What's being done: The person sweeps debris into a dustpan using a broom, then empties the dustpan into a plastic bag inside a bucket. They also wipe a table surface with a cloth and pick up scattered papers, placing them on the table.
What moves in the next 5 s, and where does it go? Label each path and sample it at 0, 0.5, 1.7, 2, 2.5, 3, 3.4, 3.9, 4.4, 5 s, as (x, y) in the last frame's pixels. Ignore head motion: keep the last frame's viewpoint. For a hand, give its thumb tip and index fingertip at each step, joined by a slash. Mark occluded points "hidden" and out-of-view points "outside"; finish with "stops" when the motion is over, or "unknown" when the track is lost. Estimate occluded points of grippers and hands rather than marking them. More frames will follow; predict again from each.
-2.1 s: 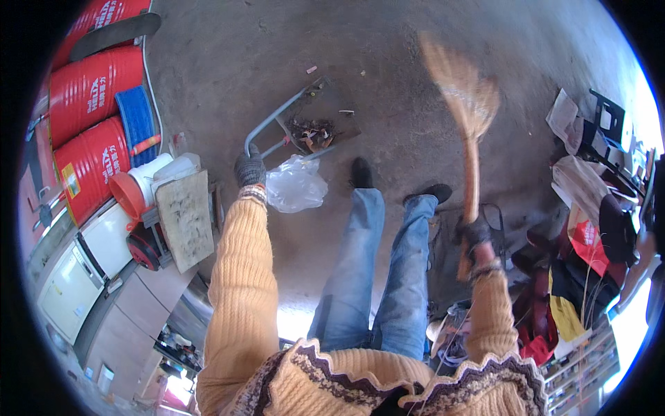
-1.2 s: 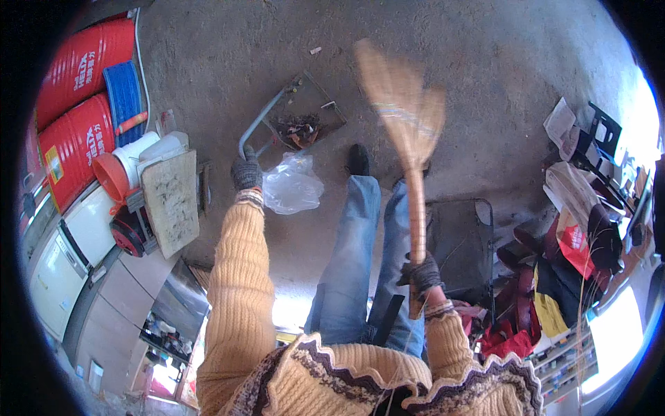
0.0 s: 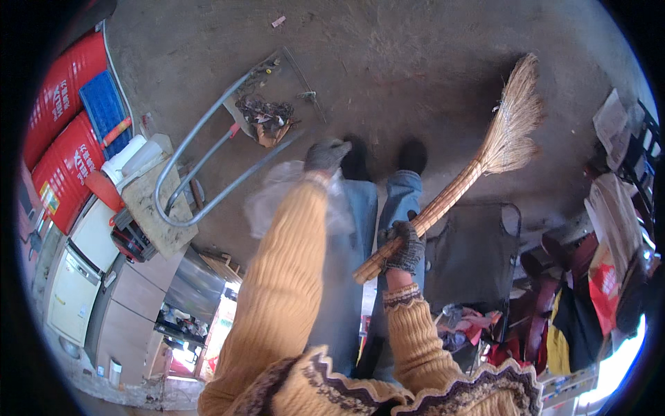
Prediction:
straw broom: (488, 161) (487, 161) outside outside (394, 17) (397, 59) (383, 167) (486, 170) (616, 141) hidden
long-handled metal dustpan: (262, 112) (262, 112) (262, 112) (263, 114) (254, 117) (273, 126) (260, 125) (276, 105) hidden hidden
clear plastic bag: (272, 198) (391, 128) (221, 227) (210, 209) (201, 197) (246, 214) (249, 207) (223, 225) hidden hidden
left hand: (349, 146)/(343, 146) (373, 80)/(368, 83) (179, 196)/(179, 187) (182, 183)/(189, 185) (175, 185)/(182, 183) (206, 195)/(208, 190) (214, 189)/(210, 184) (147, 183)/(149, 171) unknown
right hand: (400, 227)/(408, 220) (393, 215)/(393, 218) (379, 89)/(387, 79) (417, 98)/(427, 86) (424, 124)/(435, 104) (421, 172)/(431, 159) (397, 300)/(401, 284) (457, 358)/(454, 340) unknown

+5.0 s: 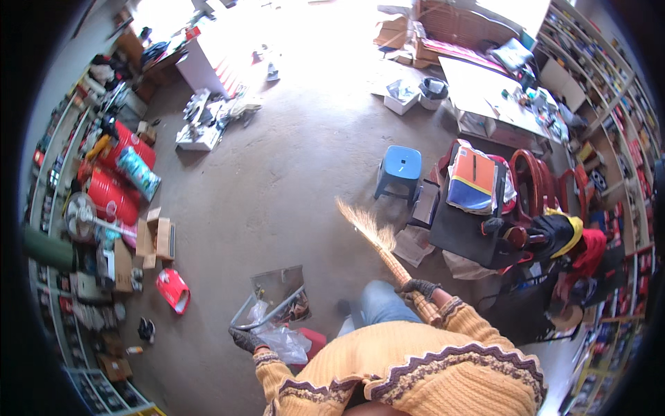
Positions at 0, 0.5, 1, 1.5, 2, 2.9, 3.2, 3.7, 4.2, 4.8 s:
straw broom: (384, 252) (356, 177) (381, 123) (414, 119) (404, 100) (396, 98) (398, 92) stops
long-handled metal dustpan: (279, 297) (269, 187) (288, 122) (321, 97) (340, 94) (355, 101) stops
clear plastic bag: (281, 340) (251, 227) (267, 138) (301, 101) (332, 95) (349, 96) (350, 94) (395, 98) (419, 103) (421, 105)
left hand: (228, 327)/(237, 322) (202, 193)/(207, 192) (242, 101)/(247, 106) (289, 71)/(290, 75) (315, 70)/(317, 75) (337, 82)/(335, 84) (335, 79)/(338, 84) (375, 53)/(376, 58) (462, 67)/(464, 66) (418, 88)/(412, 88)
right hand: (404, 286)/(401, 289) (364, 187)/(363, 191) (373, 116)/(371, 122) (405, 102)/(406, 104) (393, 89)/(395, 91) (381, 87)/(387, 89) (351, 89)/(353, 96) (411, 88)/(413, 93) (426, 95)/(426, 100) (423, 101)/(425, 107)

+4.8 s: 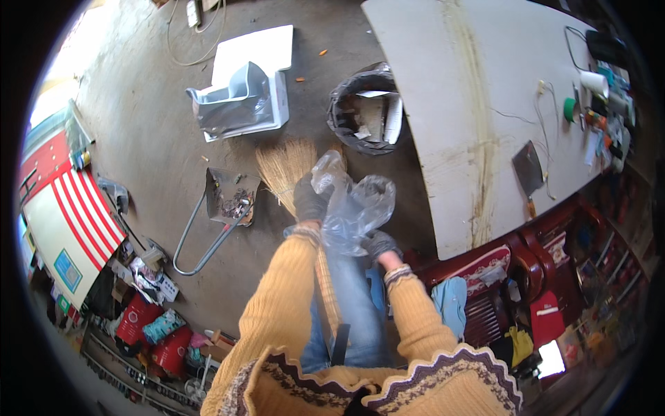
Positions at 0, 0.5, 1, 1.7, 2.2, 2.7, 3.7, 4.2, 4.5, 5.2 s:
clear plastic bag: (353, 206) (355, 174) (355, 174) (355, 174) (355, 174) (355, 174) (355, 174) (355, 174) (355, 174) (344, 178)
gray trash bag with rubbish: (368, 110) (370, 111) (360, 126) (360, 130) (340, 136) (376, 144) (229, 117) (242, 101) (235, 111) (235, 111)
left hand: (329, 185)/(313, 175) (343, 122)/(325, 116) (333, 141)/(327, 134) (333, 137)/(332, 130) (375, 153)/(377, 143) (346, 200)/(339, 176) (257, 131)/(247, 124) (277, 251)/(268, 242) (275, 267)/(266, 258) (316, 202)/(308, 197)
right hand: (358, 242)/(365, 233) (426, 125)/(415, 122) (412, 147)/(420, 148) (403, 150)/(412, 151) (400, 155)/(401, 151) (420, 162)/(414, 152) (244, 123)/(244, 108) (249, 117)/(244, 102) (287, 174)/(280, 162) (340, 205)/(346, 199)

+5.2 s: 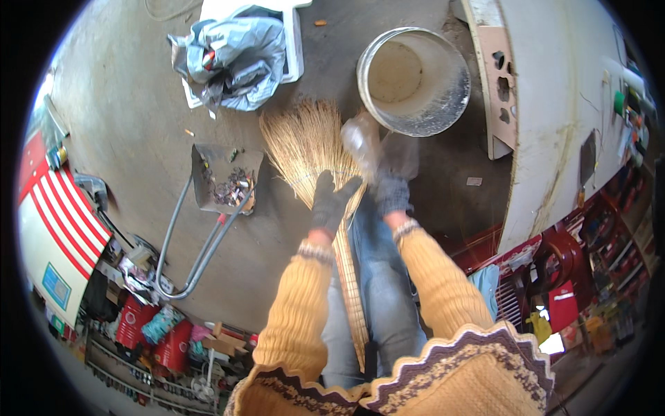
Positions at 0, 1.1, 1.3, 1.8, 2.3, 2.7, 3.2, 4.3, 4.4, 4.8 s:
clear plastic bag: (378, 151) (325, 129) (389, 106) (428, 116) (411, 103) (389, 110) (404, 100) (407, 96) (429, 92) (410, 78)
left hand: (350, 184)/(335, 176) (248, 274)/(244, 259) (272, 207)/(263, 188) (329, 140)/(327, 137) (344, 86)/(347, 80) (311, 101)/(310, 105) (331, 76)/(325, 77) (357, 50)/(364, 14) (373, 87)/(391, 65) (386, 22)/(380, 19)
right hand: (374, 185)/(380, 178) (424, 100)/(422, 93) (472, 152)/(468, 148) (423, 147)/(445, 133) (440, 162)/(438, 149) (459, 152)/(454, 148) (430, 164)/(454, 162) (474, 111)/(472, 100) (477, 115)/(479, 102) (470, 73)/(468, 71)

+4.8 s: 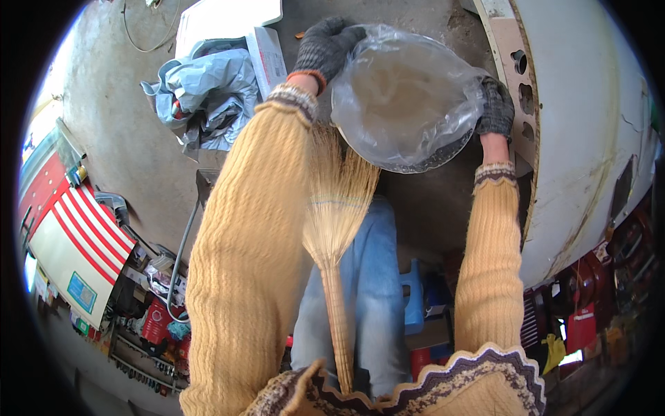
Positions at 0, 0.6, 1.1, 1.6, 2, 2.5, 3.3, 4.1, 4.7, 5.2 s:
straw broom: (330, 248) (330, 248) (330, 248) (330, 248) (330, 248) (330, 248) (352, 291) (499, 279) (465, 331) (568, 314)
clear plastic bag: (405, 96) (407, 88) (409, 104) (406, 106) (406, 110) (458, 141) stops
left hand: (364, 29)/(359, 25) (290, 108)/(285, 113) (341, 113)/(338, 123) (349, 142)/(350, 135) (346, 142)/(345, 131) (356, 167)/(335, 148) (351, 220)/(339, 193) (315, 343)/(313, 333) (354, 356)/(352, 348) (394, 358)/(391, 347)
right hand: (484, 80)/(482, 77) (496, 151)/(488, 147) (470, 137)/(466, 137) (440, 150)/(439, 144) (436, 157)/(431, 155) (365, 238)/(372, 231) (334, 327)/(356, 295) (455, 289)/(446, 287) (419, 357)/(417, 351) (520, 337)/(516, 333)

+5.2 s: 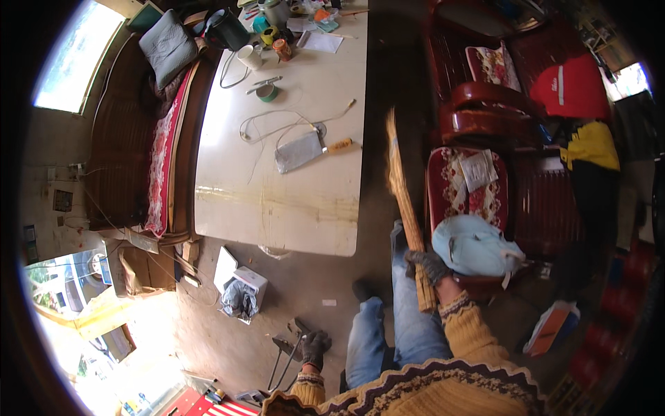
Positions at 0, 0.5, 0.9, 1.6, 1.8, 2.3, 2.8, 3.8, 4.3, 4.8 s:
straw broom: (401, 192) (395, 48) (402, 115) (410, 128) (389, 152) (386, 92) (381, 85) (380, 81) (392, 101) (386, 121)
thin orange stick: (353, 12) (353, 12) (353, 12) (353, 12) (353, 12) (353, 12) (355, 16) (351, 10) (281, 69) (268, 191)
left hand: (320, 334)/(320, 330) (370, 275)/(372, 275) (375, 248)/(377, 250) (367, 230)/(370, 231) (358, 228)/(361, 229) (400, 132)/(401, 135) (388, 109)/(396, 115) (402, 103)/(405, 113) (419, 105)/(421, 119) (391, 115)/(400, 124)
right hand: (408, 252)/(409, 254) (391, 62)/(398, 64) (410, 153)/(419, 142) (407, 152)/(405, 161) (383, 188)/(384, 196) (399, 131)/(405, 136) (370, 18)/(370, 15) (381, 23)/(379, 28) (334, 84)/(335, 79) (305, 176)/(305, 182)

